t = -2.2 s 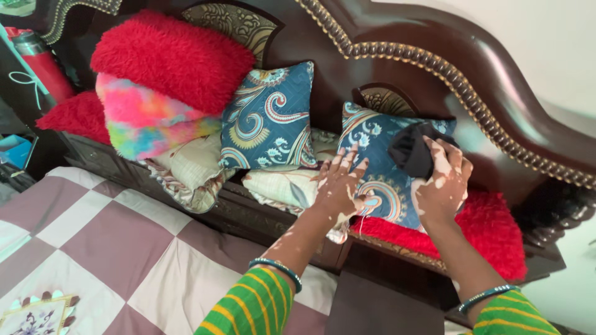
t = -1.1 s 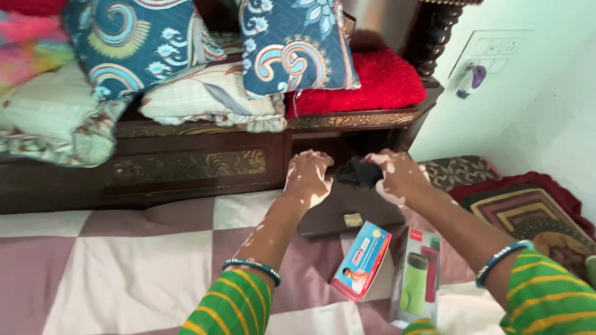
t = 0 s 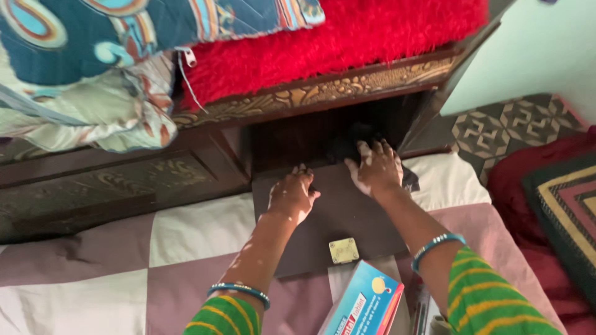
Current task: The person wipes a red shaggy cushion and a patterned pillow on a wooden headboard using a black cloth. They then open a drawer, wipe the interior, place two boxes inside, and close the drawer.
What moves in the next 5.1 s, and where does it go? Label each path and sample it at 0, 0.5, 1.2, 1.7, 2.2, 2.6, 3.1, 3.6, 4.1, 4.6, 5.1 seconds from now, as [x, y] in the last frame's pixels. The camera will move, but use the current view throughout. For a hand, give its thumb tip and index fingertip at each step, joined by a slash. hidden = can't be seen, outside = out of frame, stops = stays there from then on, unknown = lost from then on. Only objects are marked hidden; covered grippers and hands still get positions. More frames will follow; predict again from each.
black cloth: [356, 144] [345, 134] [344, 123] [377, 110] [373, 119] [370, 119] [305, 135] [274, 134] [286, 152] [335, 148] [386, 137]
left hand: [317, 195]/[310, 171] [320, 186]/[314, 174] [326, 183]/[320, 165] [361, 143]/[363, 109] [374, 141]/[375, 114] [375, 123]/[368, 94] [314, 132]/[299, 104] [279, 131]/[264, 101] [297, 142]/[288, 125] [345, 147]/[337, 130] [387, 155]/[372, 132]
right hand: [349, 161]/[361, 140] [358, 149]/[358, 127] [355, 128]/[357, 107] [381, 128]/[385, 114] [369, 130]/[383, 116] [371, 131]/[380, 117] [337, 133]/[343, 119] [326, 134]/[333, 123] [338, 131]/[344, 123] [397, 118]/[393, 114] [457, 134]/[453, 131]

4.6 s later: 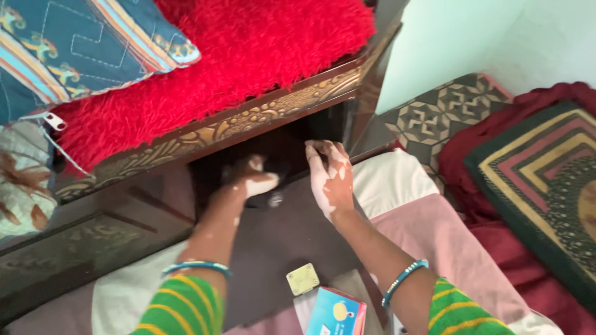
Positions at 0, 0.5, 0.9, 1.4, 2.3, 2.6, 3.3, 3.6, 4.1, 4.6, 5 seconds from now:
black cloth: [265, 181] [307, 170] [217, 235] [319, 193] [219, 268] [255, 241] [254, 227] [230, 242] [229, 242] [199, 256] [220, 226]
left hand: [275, 180]/[266, 160] [311, 191]/[291, 167] [237, 260]/[211, 229] [338, 223]/[328, 199] [250, 299]/[229, 266] [283, 270]/[268, 239] [260, 254]/[251, 226] [237, 269]/[231, 243] [238, 273]/[230, 244] [220, 285]/[182, 254] [248, 254]/[223, 225]
right hand: [312, 150]/[310, 144] [375, 162]/[371, 158] [299, 206]/[297, 204] [348, 182]/[349, 183] [282, 225]/[281, 223] [301, 212]/[300, 211] [293, 244]/[299, 239] [293, 268]/[300, 260] [293, 270]/[297, 261] [323, 239]/[311, 234] [323, 203]/[312, 201]

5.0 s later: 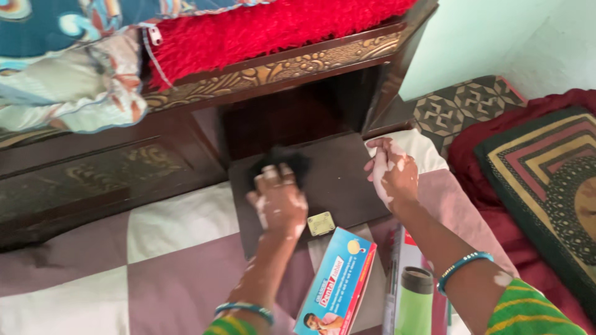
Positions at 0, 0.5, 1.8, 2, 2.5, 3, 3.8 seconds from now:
black cloth: [279, 165] [360, 123] hidden hidden [269, 139] [321, 122] [343, 101]
left hand: [300, 193]/[281, 164] [363, 155]/[361, 121] [272, 120]/[265, 107] [270, 128]/[262, 115] [274, 149]/[265, 142] [311, 120]/[312, 110] [354, 114]/[342, 96]
right hand: [380, 149]/[368, 149] [409, 119]/[400, 115] [307, 146]/[304, 133] [302, 142]/[300, 133] [321, 140]/[315, 128] [365, 119]/[357, 114] [379, 127]/[374, 120]

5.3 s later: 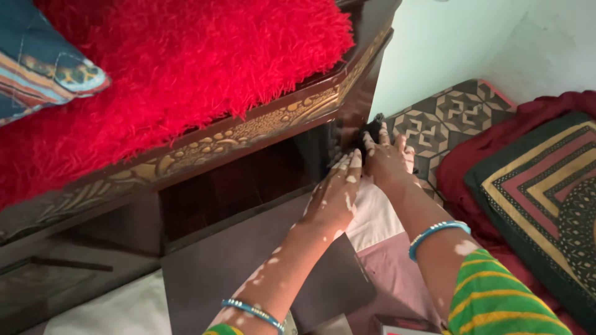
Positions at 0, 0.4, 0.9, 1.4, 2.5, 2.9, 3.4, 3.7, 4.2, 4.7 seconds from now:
black cloth: [374, 135] [377, 164] [306, 233] outside outside [268, 261] [144, 307] outside [304, 315] [257, 325]
left hand: [347, 195]/[353, 152] [329, 204]/[342, 178] [183, 272]/[196, 254] outside/[72, 322] outside/[65, 320] outside/[78, 322] outside/[78, 309] outside/[74, 332] outside/[217, 331] outside
right hand: [362, 160]/[363, 133] [352, 196]/[346, 178] [295, 266]/[327, 220] outside/[136, 322] outside [273, 289]/[287, 250] outside/[141, 304] outside [329, 320]/[321, 300] outside/[286, 313]

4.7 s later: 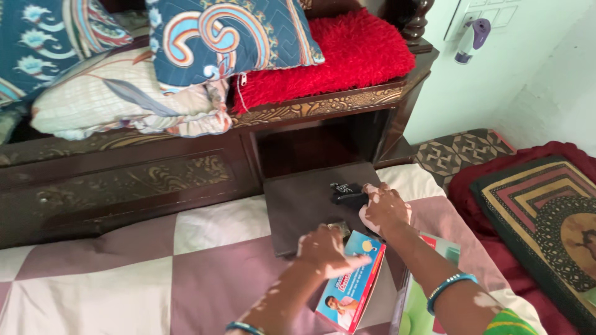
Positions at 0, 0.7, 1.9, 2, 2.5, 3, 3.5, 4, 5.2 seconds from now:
black cloth: [350, 195] [368, 153] [335, 171] [319, 175] [313, 181] [366, 173] [320, 168] [314, 171] [324, 155]
blue and red dental tablet box: [352, 282] [336, 241] [313, 202] [305, 205] [306, 205] [317, 194] [304, 194] [303, 197] [309, 199]
left hand: [367, 263]/[337, 249] [355, 242]/[334, 216] [304, 229]/[281, 180] [301, 227]/[272, 178] [302, 228]/[273, 183] [302, 218]/[291, 189] [305, 221]/[285, 198] [297, 224]/[273, 191] [287, 238]/[280, 194]
right hand: [367, 206]/[365, 191] [386, 173]/[387, 155] [338, 194]/[340, 172] [323, 199]/[325, 176] [325, 203]/[320, 182] [371, 177]/[379, 161] [336, 192]/[329, 172] [329, 195]/[320, 172] [340, 175]/[337, 157]

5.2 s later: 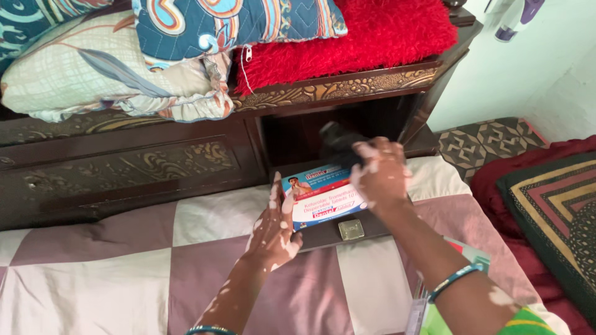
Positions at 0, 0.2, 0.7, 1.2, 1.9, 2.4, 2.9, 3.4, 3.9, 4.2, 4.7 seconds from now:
black cloth: [343, 146] [308, 182] [381, 172] [382, 188] [375, 161] [385, 146] [385, 145] [376, 137] [416, 166] [445, 179] [464, 144]
blue and red dental tablet box: [324, 195] [327, 200] [331, 195] [324, 173] [336, 115] [358, 97] [369, 95] [357, 94] [364, 108] stops
gray box picturing green and pink bottles: [445, 293] [445, 293] [445, 293] [445, 293] [445, 293] [445, 293] [445, 293] [445, 293] [445, 293] [445, 293] [399, 210]
left hand: [299, 236]/[292, 189] [312, 228]/[298, 194] [312, 221]/[285, 178] [313, 201]/[284, 179] [332, 141]/[303, 127] [369, 116]/[327, 119] [368, 107]/[352, 108] [354, 111]/[339, 104] [408, 181]/[395, 161] [480, 253]/[434, 210] [436, 226]/[384, 173]
right hand: [360, 170]/[357, 149] [323, 197]/[312, 176] [385, 174]/[381, 170] [381, 182]/[378, 180] [378, 157]/[376, 155] [394, 145]/[389, 141] [394, 143]/[391, 139] [383, 136]/[380, 131] [423, 170]/[425, 154] [464, 180]/[460, 165] [471, 158]/[484, 140]

